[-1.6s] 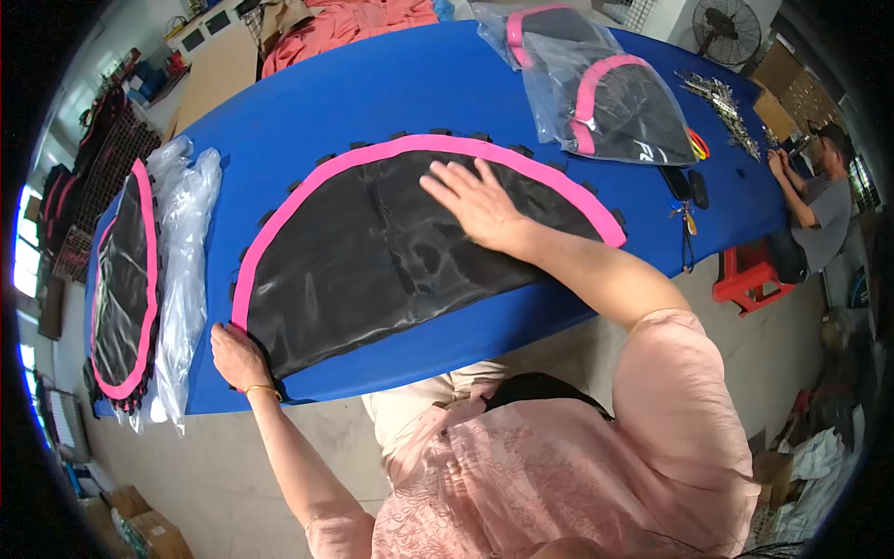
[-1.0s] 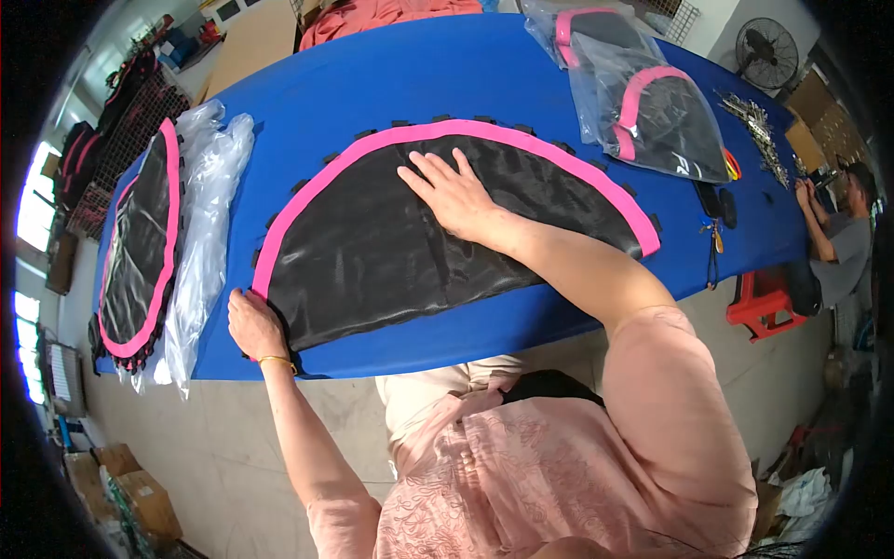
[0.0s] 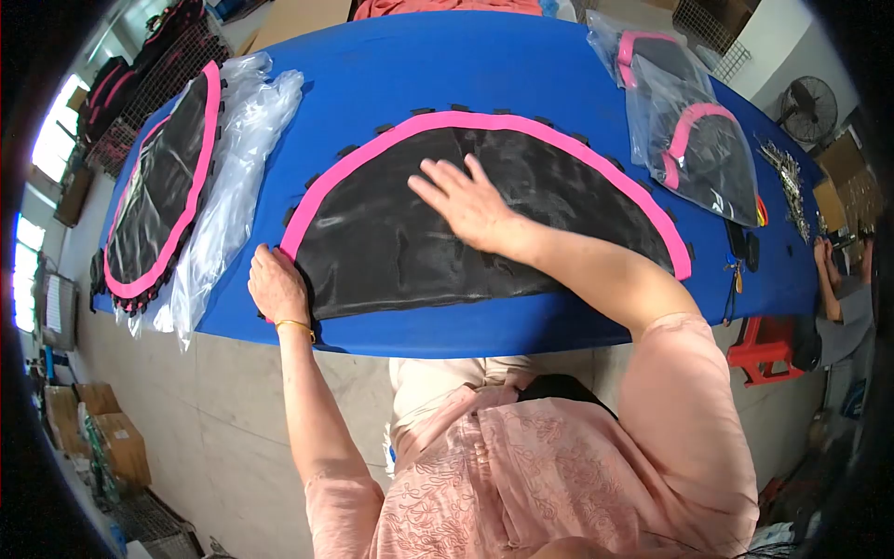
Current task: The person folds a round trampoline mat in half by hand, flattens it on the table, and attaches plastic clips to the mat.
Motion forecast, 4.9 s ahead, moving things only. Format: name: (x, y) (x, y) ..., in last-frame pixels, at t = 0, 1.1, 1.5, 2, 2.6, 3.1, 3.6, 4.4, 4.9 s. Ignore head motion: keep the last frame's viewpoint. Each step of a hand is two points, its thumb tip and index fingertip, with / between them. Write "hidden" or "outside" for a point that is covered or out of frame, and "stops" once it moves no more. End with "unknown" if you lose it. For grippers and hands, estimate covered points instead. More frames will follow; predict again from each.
right hand: (453, 204)/(413, 177) (374, 242)/(332, 225) (424, 162)/(393, 134) (474, 236)/(428, 208) (460, 251)/(417, 220) (519, 255)/(485, 225) (445, 287)/(403, 264) (555, 240)/(549, 219) (519, 224)/(515, 205)

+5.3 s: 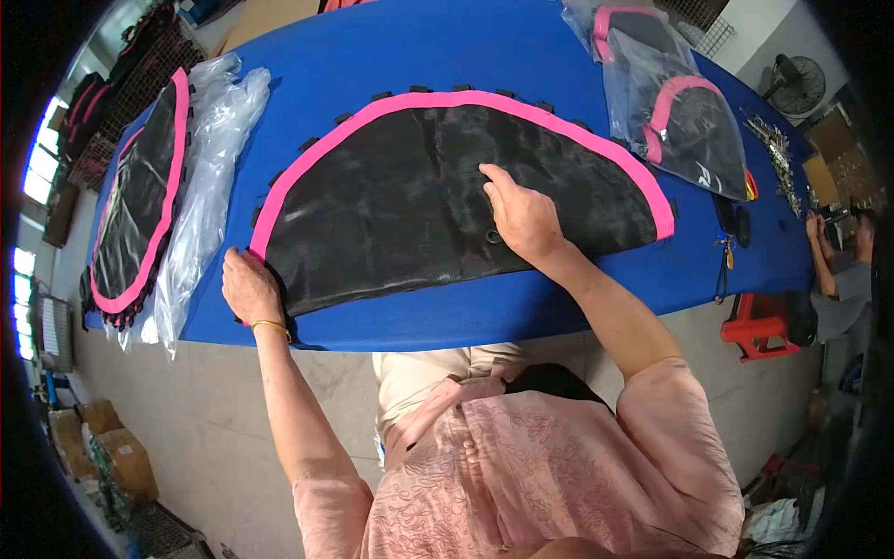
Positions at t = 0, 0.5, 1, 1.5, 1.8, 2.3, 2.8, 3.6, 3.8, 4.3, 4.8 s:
small black plastic clip: (493, 236) (473, 244) (405, 283) (386, 289) hidden hidden hidden (582, 281) (518, 303) (392, 289) (386, 275)
left hand: (244, 250)/(235, 250) (243, 251)/(233, 250) (246, 252)/(237, 253) (246, 251)/(237, 251) (248, 252)/(238, 253) (245, 250)/(233, 250) (245, 250)/(234, 251) (450, 302)/(450, 274) (499, 311)/(489, 286) (386, 288)/(383, 275) (380, 283)/(377, 271)
right hand: (489, 189)/(487, 167) (485, 230)/(476, 197) (425, 281)/(401, 262) (429, 296)/(405, 283) (414, 308)/(383, 291) (521, 284)/(500, 268) (551, 276)/(537, 262) (543, 270)/(537, 256) (515, 303)/(508, 289) (578, 228)/(583, 204) (572, 224)/(571, 200)

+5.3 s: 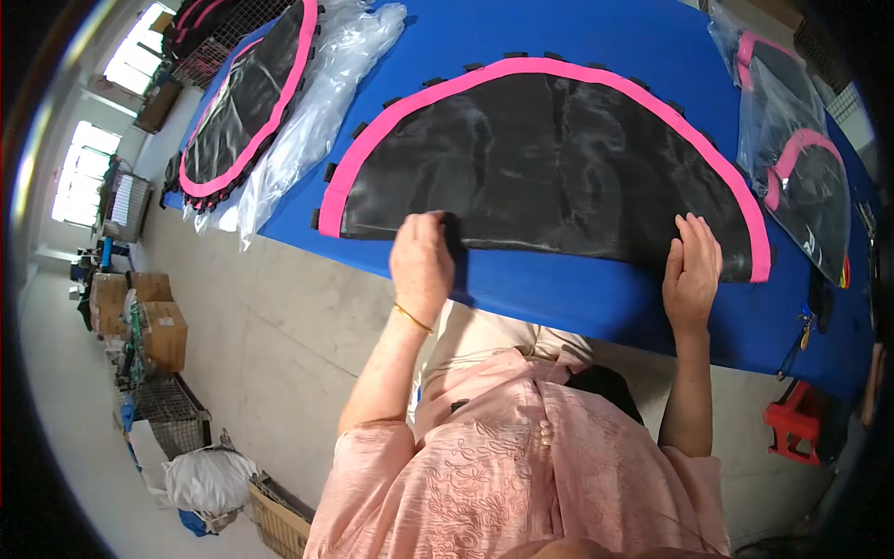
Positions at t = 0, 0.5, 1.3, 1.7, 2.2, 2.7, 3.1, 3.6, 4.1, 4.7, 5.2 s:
small black plastic clip: (447, 221) (397, 219) (429, 222) (386, 225) (453, 228) (455, 231) (421, 234) (436, 227) (444, 234) (500, 232) (469, 234)
left hand: (439, 227)/(440, 214) (390, 224)/(389, 216) (421, 228)/(422, 216) (378, 230)/(377, 221) (445, 236)/(446, 223) (447, 241)/(449, 226) (416, 240)/(417, 228) (429, 236)/(431, 221) (436, 242)/(437, 229) (484, 251)/(494, 227) (462, 242)/(462, 229)

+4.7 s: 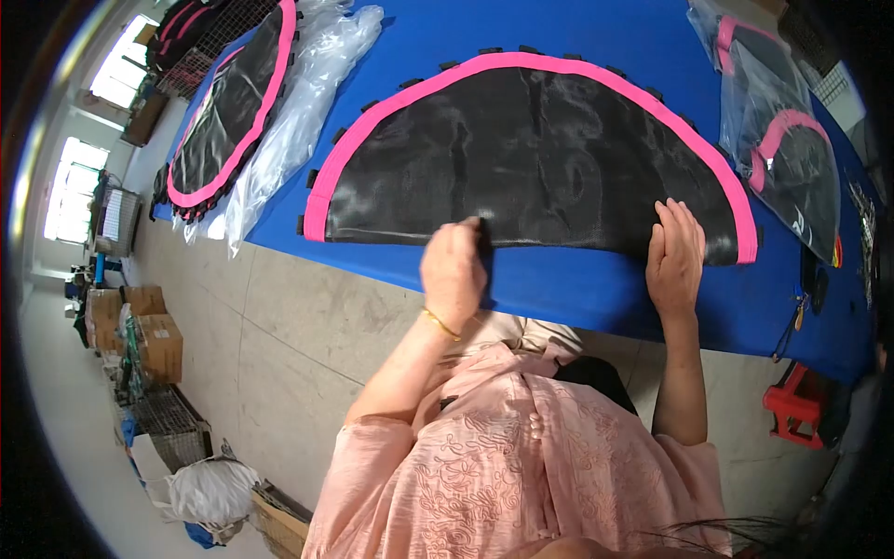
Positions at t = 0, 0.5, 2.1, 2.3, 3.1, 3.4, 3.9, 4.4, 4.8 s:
small black plastic clip: (481, 225) (449, 229) (449, 228) (449, 228) (450, 228) (449, 232) (516, 281) (516, 247) (527, 240)
left hand: (465, 245)/(474, 221) (443, 237)/(442, 224) (446, 235)/(446, 223) (445, 235)/(445, 223) (446, 236)/(445, 224) (447, 238)/(445, 225) (509, 277)/(507, 264) (493, 266)/(492, 246) (514, 267)/(512, 236)

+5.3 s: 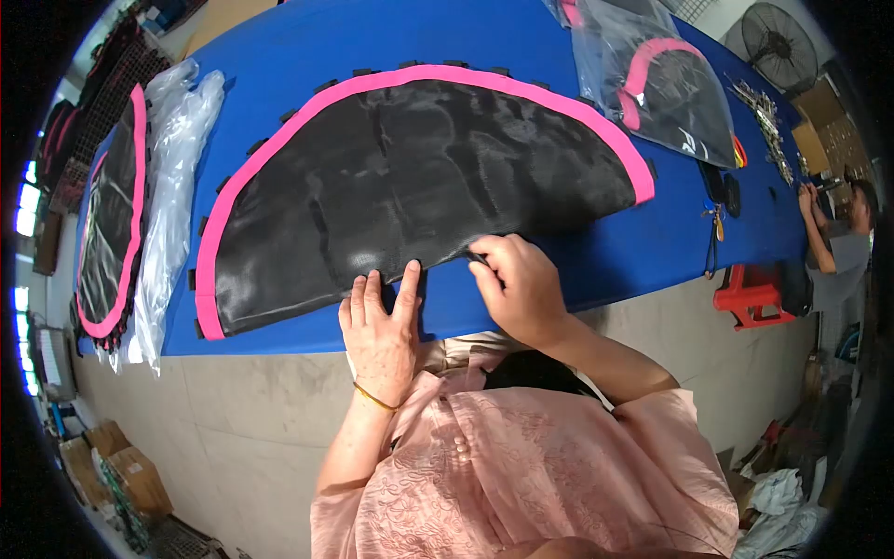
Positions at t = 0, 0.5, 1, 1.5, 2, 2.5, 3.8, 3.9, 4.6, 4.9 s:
small black plastic clip: (475, 256) (501, 242) (534, 234) (583, 206) (582, 207) (581, 203) (592, 201) (591, 202) (564, 200) (495, 155)
left hand: (414, 302)/(413, 261) (415, 300)/(416, 258) (417, 300)/(415, 260) (412, 303)/(406, 269) outside outside (610, 508)/(650, 482) (607, 508)/(650, 484) (448, 294)/(435, 258) (444, 291)/(437, 259)
right hand: (479, 263)/(481, 251) (506, 250)/(502, 238) (539, 240)/(538, 229) (585, 214)/(588, 204) (585, 209)/(584, 198) (586, 209)/(584, 197) (590, 202)/(589, 184) (589, 203)/(589, 185) (565, 205)/(562, 192) (503, 161)/(499, 152)

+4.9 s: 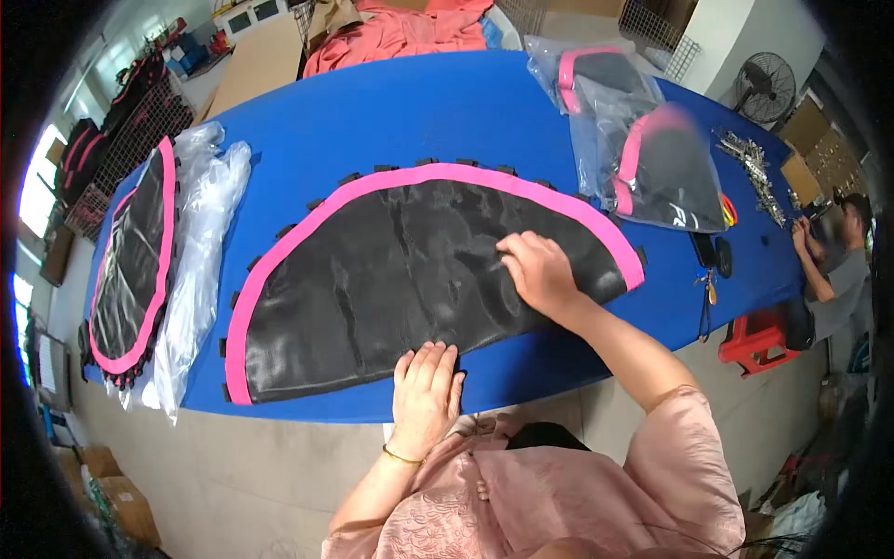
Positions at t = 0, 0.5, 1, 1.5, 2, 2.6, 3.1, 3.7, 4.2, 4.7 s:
small black plastic clip: (503, 253) (494, 192) (449, 178) (397, 183) (330, 224) (344, 285) (431, 305) (469, 334) (476, 345) (494, 337)
right hand: (510, 258)/(506, 250) (496, 196)/(498, 187) (449, 178)/(452, 172) (399, 184)/(400, 177) (330, 226)/(331, 218) (348, 290)/(344, 281) (435, 311)/(430, 301) (474, 338)/(473, 330) (484, 346)/(486, 339) (496, 338)/(500, 331)

